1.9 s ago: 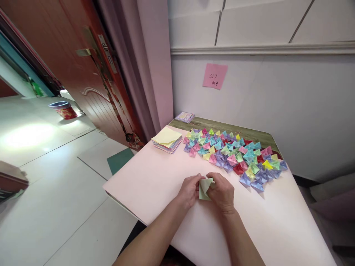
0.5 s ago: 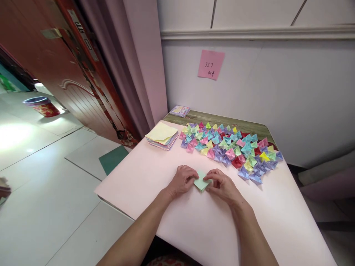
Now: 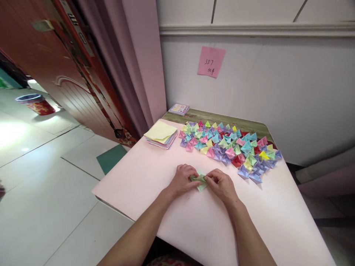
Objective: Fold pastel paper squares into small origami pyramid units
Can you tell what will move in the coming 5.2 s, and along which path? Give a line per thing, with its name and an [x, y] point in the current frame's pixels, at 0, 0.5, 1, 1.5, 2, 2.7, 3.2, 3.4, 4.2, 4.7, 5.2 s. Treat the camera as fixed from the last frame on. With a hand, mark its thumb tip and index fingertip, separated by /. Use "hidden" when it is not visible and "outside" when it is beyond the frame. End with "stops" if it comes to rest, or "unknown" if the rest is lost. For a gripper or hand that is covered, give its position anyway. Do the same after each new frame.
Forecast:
light green origami paper: [201, 182] [200, 181] [199, 181] [204, 170] [196, 179] [194, 178] [196, 177] [198, 171] [206, 171] [207, 165] [206, 164]
left hand: [201, 184]/[199, 181] [199, 178]/[196, 178] [195, 179]/[194, 176] [195, 171]/[199, 174] [191, 180]/[191, 182] [191, 182]/[190, 177] [194, 181]/[192, 180] [198, 173]/[194, 166] [207, 168]/[204, 170] [203, 166]/[201, 167] [203, 166]/[201, 166]
right hand: [206, 177]/[207, 181] [205, 178]/[207, 180] [204, 180]/[208, 181] [211, 174]/[208, 174] [202, 181]/[201, 183] [202, 178]/[202, 179] [198, 180]/[201, 182] [200, 174]/[204, 179] [211, 168]/[210, 172] [213, 167]/[212, 169] [212, 167]/[211, 169]

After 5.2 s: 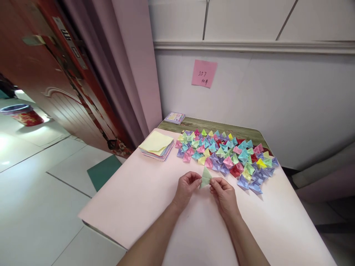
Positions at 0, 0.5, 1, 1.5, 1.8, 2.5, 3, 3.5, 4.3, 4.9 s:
light green origami paper: [206, 177] [205, 179] [203, 180] [201, 178] [200, 182] [202, 182] [203, 184] [203, 182] [202, 182] [201, 189]
left hand: [203, 180]/[200, 179] [203, 183]/[201, 182] [204, 183]/[198, 183] [204, 181]/[204, 185] [202, 182]/[204, 186] [204, 183]/[200, 173] [205, 185]/[206, 188] [201, 181]/[206, 187] [206, 186]/[205, 187] [203, 182]/[202, 186]
right hand: [212, 180]/[211, 181] [210, 180]/[210, 181] [210, 183]/[209, 183] [208, 186]/[207, 184] [207, 185]/[205, 185] [206, 184]/[208, 183] [205, 186]/[202, 180] [209, 187]/[202, 184] [205, 186]/[204, 181] [204, 187]/[204, 190]

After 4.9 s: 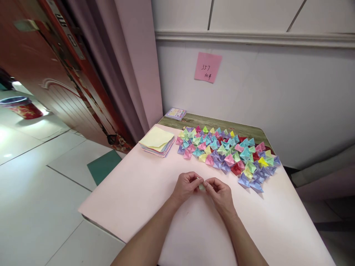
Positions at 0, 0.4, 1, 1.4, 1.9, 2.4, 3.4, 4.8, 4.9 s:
light green origami paper: [201, 186] [205, 180] [203, 177] [206, 179] [206, 183] [206, 183] [204, 182] [204, 184] [204, 185]
right hand: [204, 184]/[204, 187] [209, 180]/[208, 179] [208, 183]/[206, 179] [208, 181]/[207, 182] [208, 183]/[207, 188] [209, 181]/[210, 184] [210, 186]/[204, 183] [207, 183]/[206, 187] [206, 184]/[205, 188]

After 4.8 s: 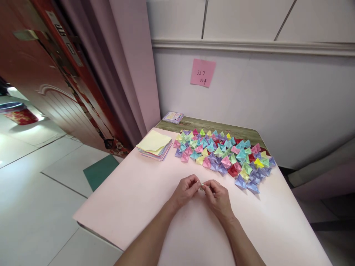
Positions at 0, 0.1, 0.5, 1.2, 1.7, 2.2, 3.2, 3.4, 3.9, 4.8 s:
left hand: [202, 184]/[198, 189] [201, 184]/[198, 189] [198, 179]/[195, 188] [192, 185]/[199, 181] [195, 183]/[200, 176] [196, 182]/[198, 183] [194, 187]/[198, 187] [194, 187]/[197, 186] [196, 188]/[199, 187] [195, 183]/[198, 187]
right hand: [204, 186]/[203, 190] [203, 186]/[203, 191] [209, 182]/[205, 181] [209, 185]/[206, 189] [206, 183]/[208, 183] [206, 186]/[204, 187] [208, 191]/[205, 191] [205, 188]/[206, 190] [204, 188]/[203, 186] [203, 186]/[201, 187]

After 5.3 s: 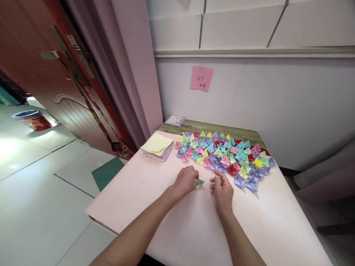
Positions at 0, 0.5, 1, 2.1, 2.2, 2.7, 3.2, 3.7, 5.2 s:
light green origami paper: [199, 184] [199, 156] [198, 129] hidden hidden hidden hidden hidden hidden
pale yellow paper square: [157, 144] [157, 144] [157, 144] [157, 144] [157, 144] [157, 144] [157, 144] [157, 144] [187, 187]
left hand: [196, 182]/[198, 181] [194, 156]/[197, 159] [196, 130]/[196, 129] [166, 186]/[167, 187] [166, 187]/[167, 187] [167, 186]/[167, 186] [166, 186]/[168, 186] [156, 166]/[155, 163] [168, 197]/[179, 193]
right hand: [216, 176]/[214, 172] [217, 174]/[215, 172] [207, 176]/[206, 175] [212, 177]/[209, 177] [211, 177]/[208, 178] [211, 177]/[208, 179] [213, 177]/[209, 179] [210, 179]/[209, 180] [210, 180]/[210, 180]

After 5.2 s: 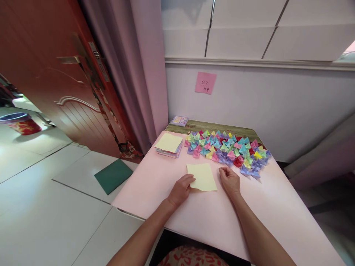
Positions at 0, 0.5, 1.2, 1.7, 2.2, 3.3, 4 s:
pale yellow paper square: [201, 177] [202, 174] [212, 177] [206, 179] [207, 175] [207, 173] [212, 162]
left hand: [186, 186]/[196, 181] [193, 185]/[201, 183] [205, 174]/[205, 174] [199, 172]/[197, 172] [200, 190]/[203, 173] [205, 181]/[210, 181] [204, 166]/[205, 166]
right hand: [221, 169]/[220, 170] [211, 188]/[207, 177] [222, 172]/[220, 173] [212, 195]/[210, 175] [221, 186]/[212, 180] [212, 174]/[219, 171] [220, 163]/[220, 165]

